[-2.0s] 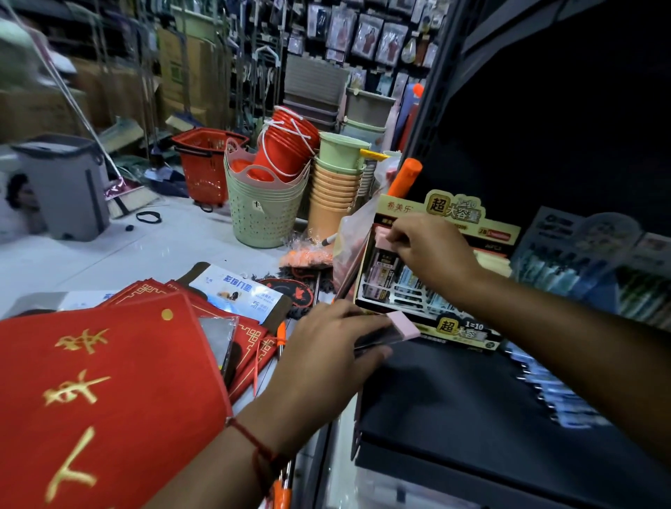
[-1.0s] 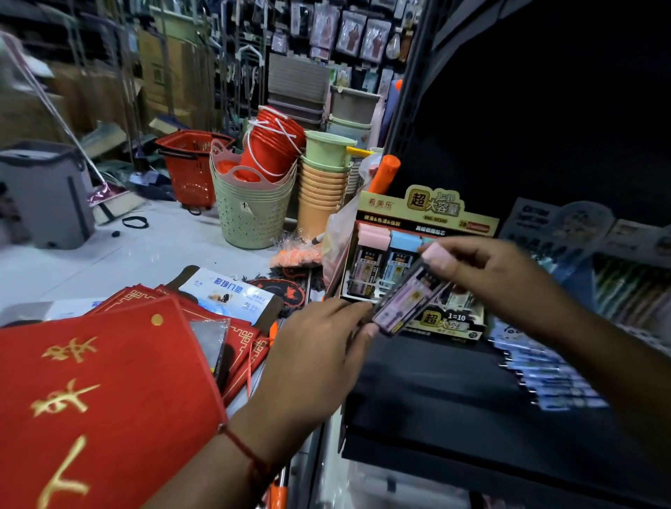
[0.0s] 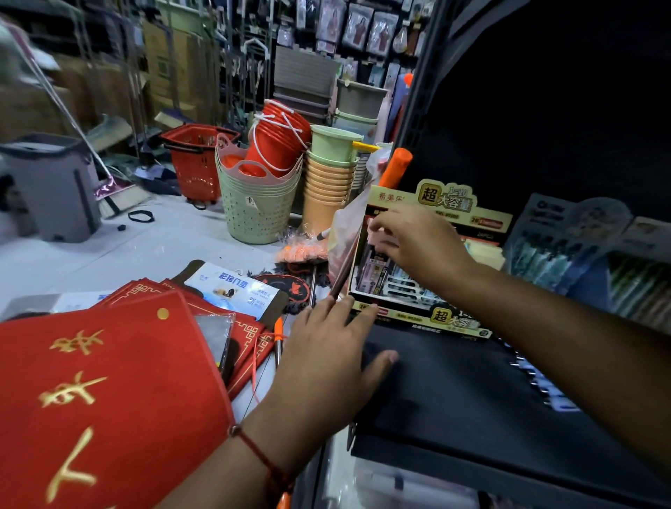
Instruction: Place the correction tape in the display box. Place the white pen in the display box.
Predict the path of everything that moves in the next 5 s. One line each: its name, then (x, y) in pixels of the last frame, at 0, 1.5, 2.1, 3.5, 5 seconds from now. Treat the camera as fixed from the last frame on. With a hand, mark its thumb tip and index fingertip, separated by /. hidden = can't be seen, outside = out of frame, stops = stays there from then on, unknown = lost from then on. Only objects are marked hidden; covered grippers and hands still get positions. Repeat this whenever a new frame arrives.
pink-capped refill case: (373, 267) (388, 264) stops
bluish-white pen: hidden hidden (554, 408) (603, 424) (572, 274)
bluish-white pen: hidden hidden hidden (551, 425) (578, 342)
left hand: (393, 352)/(370, 307) (561, 420)/(542, 346) (605, 431)/(583, 351) (573, 332)/(551, 359) (581, 349)/(595, 315)
right hand: (376, 244)/(373, 227) (586, 424)/(575, 367) (573, 414)/(554, 382) (570, 402)/(544, 383) (561, 280)/(578, 299)

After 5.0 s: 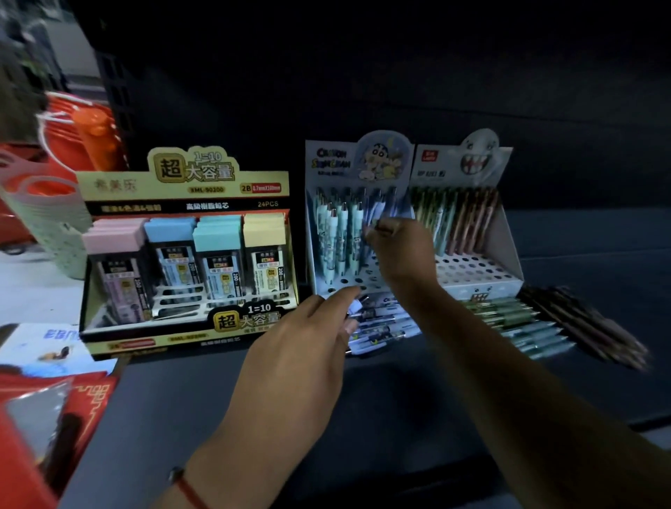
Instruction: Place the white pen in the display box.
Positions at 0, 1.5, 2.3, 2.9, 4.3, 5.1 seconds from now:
bluish-white pen: hidden (447, 334) (408, 276) (393, 222) hidden hidden
bluish-white pen: (352, 309) (260, 375) (377, 322) hidden (412, 280) (448, 250)
left hand: (355, 316)/(365, 268) (411, 339)/(404, 274) (362, 339)/(382, 299) (363, 332)/(386, 289) (424, 295)/(422, 249) (420, 364)/(395, 291)
right hand: (369, 231)/(379, 249) (443, 283)/(418, 290) (408, 284)/(395, 283) (389, 234)/(393, 241) (381, 324)/(366, 327) (435, 262)/(442, 274)

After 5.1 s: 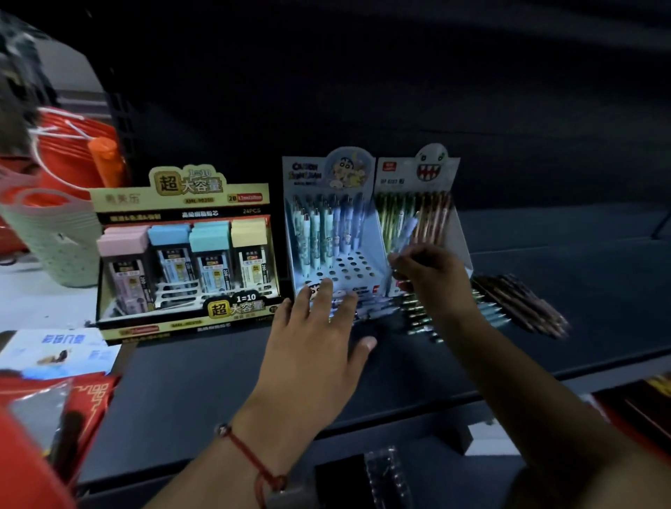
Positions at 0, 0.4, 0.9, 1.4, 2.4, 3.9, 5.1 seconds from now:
bluish-white pen: (401, 246) (374, 218) (367, 226) (367, 226) hidden hidden hidden
bluish-white pen: hidden hidden hidden hidden (334, 331) (332, 329) (366, 227)
bluish-white pen: hidden hidden hidden hidden hidden (331, 352) (320, 293)
bluish-white pen: hidden hidden hidden hidden hidden (315, 345) (311, 305)
left hand: (372, 332)/(355, 279) (387, 314)/(368, 269) (386, 317)/(367, 268) (379, 313)/(362, 265) (331, 341)/(309, 287) (313, 281)/(318, 316) (291, 321)/(312, 285)
right hand: (390, 255)/(396, 265) (369, 220)/(372, 231) (363, 230)/(366, 242) (361, 229)/(368, 234) (347, 331)/(346, 307) (318, 308)/(300, 322) (362, 232)/(361, 247)

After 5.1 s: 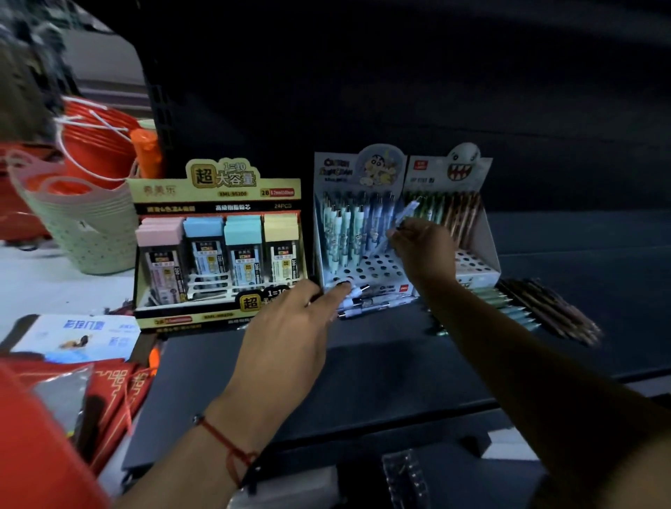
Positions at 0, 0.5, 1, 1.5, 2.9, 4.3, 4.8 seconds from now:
bluish-white pen: (396, 226) (368, 237) hidden hidden hidden hidden hidden
bluish-white pen: (353, 291) (347, 290) (345, 289) (371, 283) (381, 229) hidden hidden
bluish-white pen: (344, 302) (338, 301) (338, 296) (348, 289) (343, 295) (409, 284) (444, 252)
left hand: (323, 318)/(345, 283) (321, 317)/(340, 279) (327, 310)/(339, 274) (356, 299)/(357, 264) (322, 333)/(349, 289) (399, 315)/(402, 275) (413, 335)/(397, 280)
right hand: (392, 230)/(390, 246) (374, 240)/(376, 255) (356, 291)/(347, 290) (356, 288)/(354, 299) (381, 226)/(393, 244) (394, 298)/(389, 300) (443, 245)/(446, 256)

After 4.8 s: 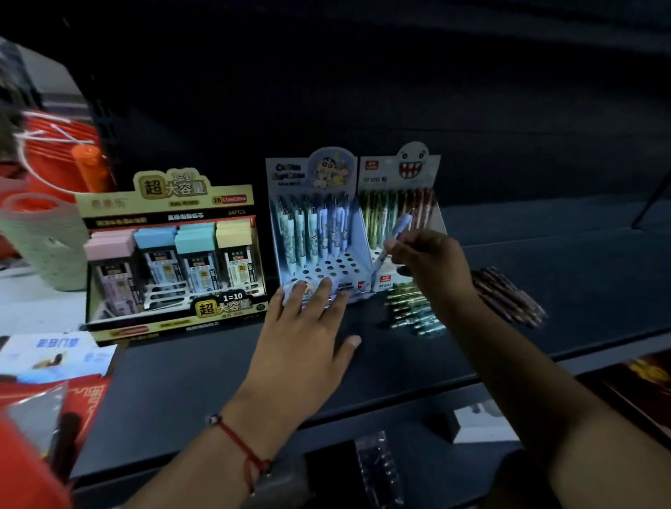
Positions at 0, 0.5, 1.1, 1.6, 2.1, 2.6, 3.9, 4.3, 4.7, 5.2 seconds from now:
bluish-white pen: (389, 248) (356, 220) (354, 228) (352, 228) hidden hidden hidden hidden hidden hidden
bluish-white pen: hidden hidden hidden hidden hidden (310, 308) (318, 339) (311, 303) (329, 260) (335, 227)
bluish-white pen: hidden hidden hidden hidden hidden hidden (306, 374) (262, 343) (279, 284) (303, 293)
bluish-white pen: hidden hidden hidden hidden hidden hidden (295, 381) (258, 341) (274, 286) (298, 290)
left hand: (357, 328)/(344, 278) (348, 321)/(336, 274) (349, 318)/(336, 274) (344, 316)/(329, 270) (316, 327)/(297, 277) (289, 333)/(269, 280) (288, 315)/(303, 341) (260, 301)/(274, 310) (283, 296)/(291, 261) (294, 294)/(303, 263)
right hand: (388, 241)/(390, 251) (360, 216)/(372, 233) (355, 225)/(360, 242) (348, 228)/(350, 240) (331, 324)/(323, 288) (324, 320)/(325, 303) (296, 328)/(273, 352) (311, 303)/(302, 328) (323, 266)/(322, 269) (331, 234)/(334, 249)

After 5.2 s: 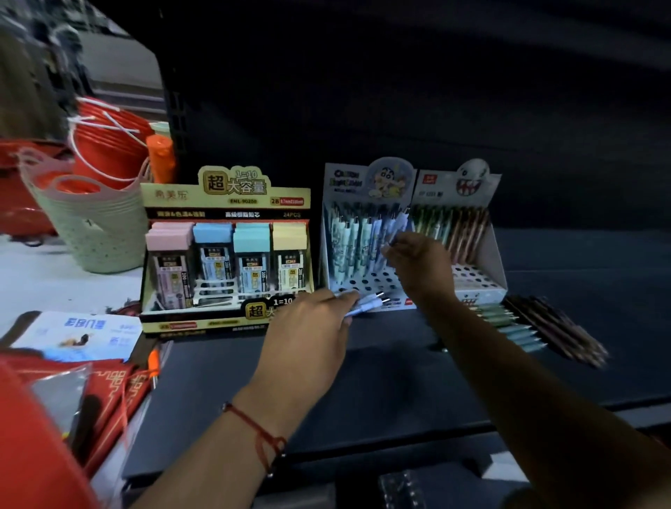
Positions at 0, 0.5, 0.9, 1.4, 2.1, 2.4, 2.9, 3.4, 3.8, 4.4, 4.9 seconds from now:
bluish-white pen: (362, 306) (348, 310) (339, 297) (348, 320) (429, 253) (416, 249) (394, 245) (393, 244) hidden hidden hidden
bluish-white pen: (356, 303) (343, 307) (333, 295) (339, 307) (362, 316) (365, 317) (362, 311) (360, 307) (360, 301) (370, 304) (389, 319)
left hand: (353, 307)/(364, 275) (337, 310)/(347, 277) (333, 303)/(335, 269) (351, 321)/(357, 303) (348, 332)/(360, 297) (347, 331)/(363, 299) (344, 324)/(360, 291) (347, 319)/(360, 285) (353, 316)/(359, 282) (369, 326)/(370, 304) (371, 340)/(368, 302)
right hand: (385, 246)/(388, 263) (375, 262)/(381, 279) (379, 273)/(374, 274) (353, 294)/(344, 304) (437, 240)/(434, 239) (419, 240)/(416, 244) (395, 239)/(402, 262) (391, 242)/(402, 265) (390, 285)/(381, 290) (366, 301)/(364, 310) (385, 286)/(396, 307)

